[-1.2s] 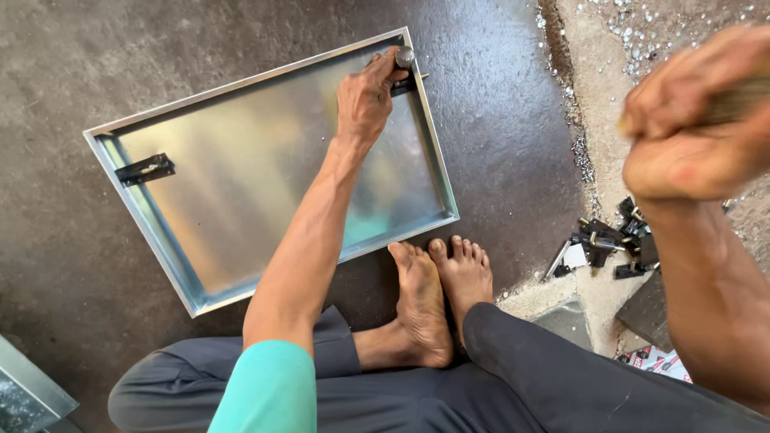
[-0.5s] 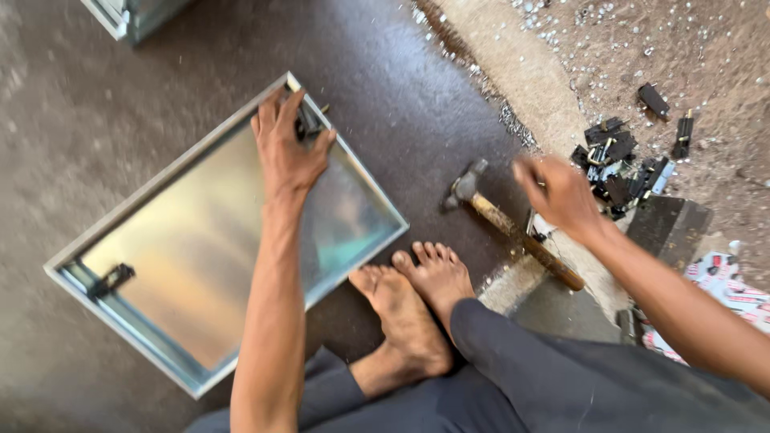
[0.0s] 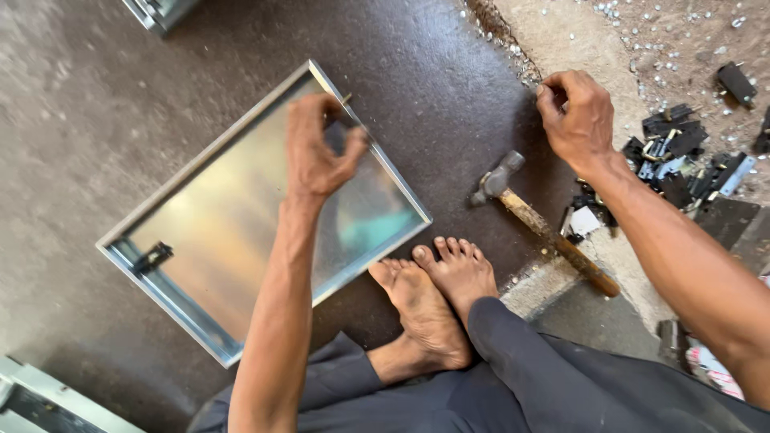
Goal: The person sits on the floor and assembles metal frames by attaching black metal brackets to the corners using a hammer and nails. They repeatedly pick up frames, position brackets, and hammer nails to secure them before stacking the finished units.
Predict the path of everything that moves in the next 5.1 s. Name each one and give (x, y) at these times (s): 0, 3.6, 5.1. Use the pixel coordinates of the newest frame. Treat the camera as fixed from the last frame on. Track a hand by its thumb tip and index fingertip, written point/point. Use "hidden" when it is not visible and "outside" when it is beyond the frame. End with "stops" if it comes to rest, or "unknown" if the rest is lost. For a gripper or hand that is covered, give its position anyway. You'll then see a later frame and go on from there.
wooden-handled hammer: (541, 226) (506, 121) (610, 95)
right hand: (545, 90)/(554, 90) (511, 194)/(518, 209) (614, 174)/(604, 197)

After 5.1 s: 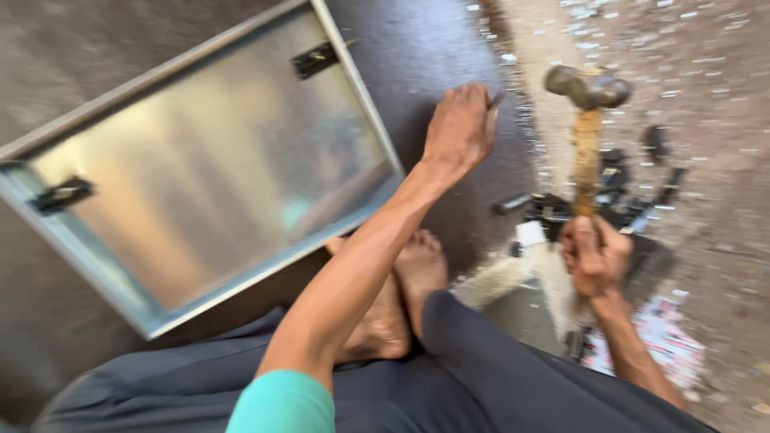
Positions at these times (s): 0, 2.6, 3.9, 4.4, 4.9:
wooden-handled hammer: (587, 144) (555, 97) (271, 286) stops
shiny rectangular metal frame panel: (205, 174) (223, 172) (92, 259) outside outside
left hand: (475, 114)/(477, 99) (300, 53)/(251, 6) (135, 311)/(141, 301) outside outside
right hand: (581, 216)/(565, 234) (441, 161)/(439, 172) (285, 312)/(261, 301) outside (94, 395)/(72, 386)

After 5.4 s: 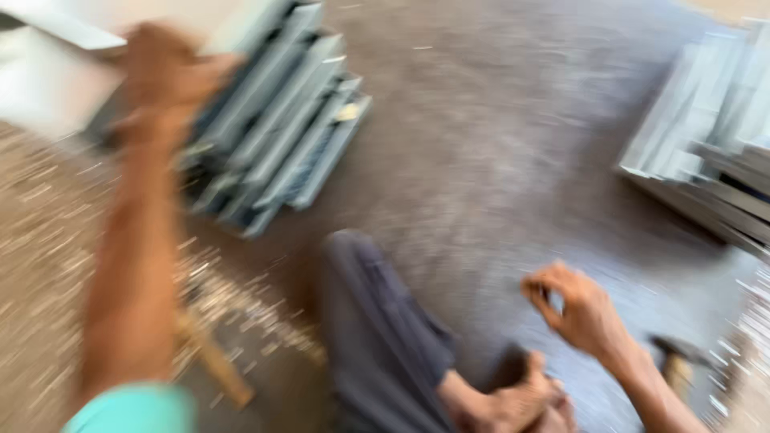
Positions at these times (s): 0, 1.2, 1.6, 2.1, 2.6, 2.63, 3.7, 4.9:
wooden-handled hammer: (677, 373) (677, 373) (677, 373) (677, 373) (677, 373) (677, 373) (677, 373) (670, 424)
shiny rectangular metal frame panel: hidden (598, 284) (578, 324) (554, 303) stops
black metal bracket with pin: hidden hidden hidden hidden (509, 343) (509, 343) (531, 346) (547, 348)
left hand: (250, 34)/(216, 41) (458, 253)/(460, 226) (552, 408)/(548, 384) outside/(607, 423) (532, 358)/(546, 337) (533, 357)/(545, 336) (544, 350)/(550, 337) (556, 352)/(558, 341)
right hand: (530, 285)/(530, 283) (603, 418)/(597, 381) outside outside outside outside (564, 364)/(571, 370) outside

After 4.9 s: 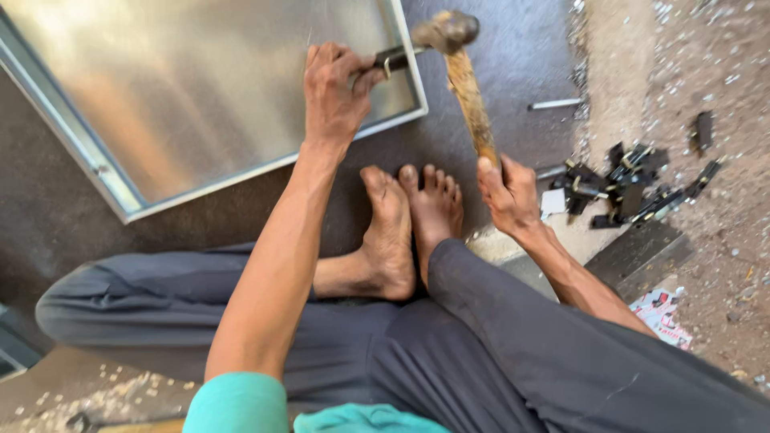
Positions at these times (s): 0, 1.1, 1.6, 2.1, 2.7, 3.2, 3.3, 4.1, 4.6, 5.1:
wooden-handled hammer: (472, 102) (640, 139) (497, 148) (457, 136) (636, 170) (492, 164) (483, 165) (608, 120) (521, 204) (537, 210)
black metal bracket with pin: (390, 60) (360, 86) (388, 84) (381, 89) (376, 80) (376, 80) (376, 80) (376, 80) (376, 80) (403, 79)
thick steel punch: (549, 173) (549, 173) (549, 173) (549, 173) (531, 181) (370, 27) (375, 31) (388, 41) (407, 78) hidden
thin steel punch rod: (555, 105) hidden (377, 55) (372, 63) (481, 223) stops
left hand: (377, 74)/(368, 59) (535, 114)/(547, 100) (378, 64)/(385, 49) (372, 67)/(378, 59) (519, 188)/(516, 174) (372, 42)/(376, 13) (374, 45)/(378, 16) (372, 49)/(380, 21) (389, 96)/(385, 69) (401, 144)/(371, 80)
right hand: (486, 163)/(486, 181) (599, 204)/(577, 220) (514, 202)/(509, 226) (489, 193)/(500, 212) (610, 230)/(588, 250) (509, 218)/(505, 244) (505, 219)/(502, 244) (478, 170)/(487, 186) (528, 242)/(542, 255) (554, 97)/(558, 89)

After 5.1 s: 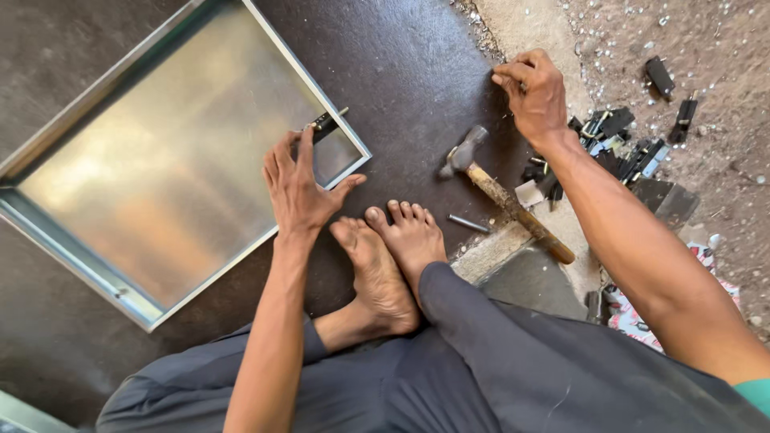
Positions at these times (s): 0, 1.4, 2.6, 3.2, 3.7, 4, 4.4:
wooden-handled hammer: (508, 202) (508, 202) (448, 128) (380, 111) (362, 111) (384, 95) (408, 60)
shiny rectangular metal frame panel: (178, 166) (170, 166) (166, 178) (163, 179) (166, 174) (156, 174) (161, 155)
black metal bracket with pin: (322, 126) (272, 85) stops
left hand: (358, 175)/(307, 129) (322, 174)/(300, 174) (308, 151)/(292, 152) (310, 148)/(296, 149) (310, 150)/(295, 149) (263, 77)/(256, 92) (285, 57)/(265, 60)
right hand: (496, 79)/(496, 70) (489, 47)/(495, 57) (469, 178)/(480, 163) (405, 159)/(424, 178) (398, 160)/(419, 170) (405, 166)/(423, 176) (424, 154)/(434, 170)

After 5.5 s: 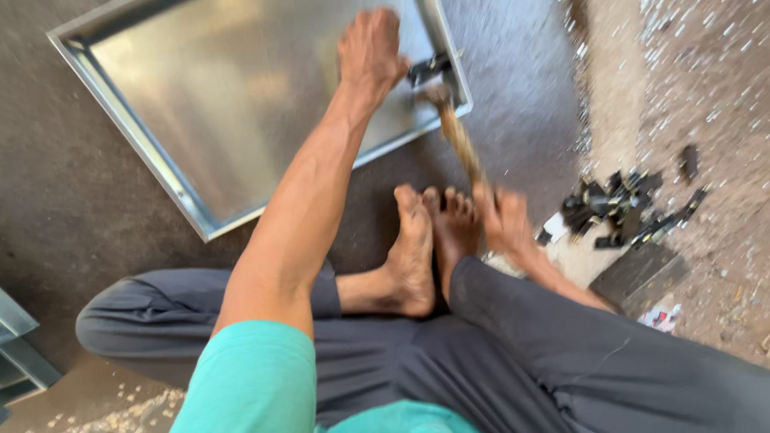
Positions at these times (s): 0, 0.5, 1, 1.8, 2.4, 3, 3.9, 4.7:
wooden-handled hammer: (460, 144) (535, 193) (532, 190) (532, 190) (532, 190) (532, 190) (532, 190) hidden
shiny rectangular metal frame panel: (259, 84) (255, 74) (383, 4) (203, 133) (195, 90) stops
black metal bracket with pin: hidden hidden hidden (588, 232) (396, 92) (423, 53) (342, 9) outside
left hand: (396, 58)/(388, 44) (400, 104)/(373, 72) (8, 42)/outside (327, 226)/(308, 219) (340, 91)/(330, 79) (403, 68)/(409, 53) (332, 22)/outside outside
right hand: (520, 195)/(507, 193) (544, 229)/(558, 218) (455, 151)/(463, 103) (579, 231)/(585, 223) (532, 88)/(537, 74) (545, 79)/(550, 78) outside (436, 80)/(455, 60)

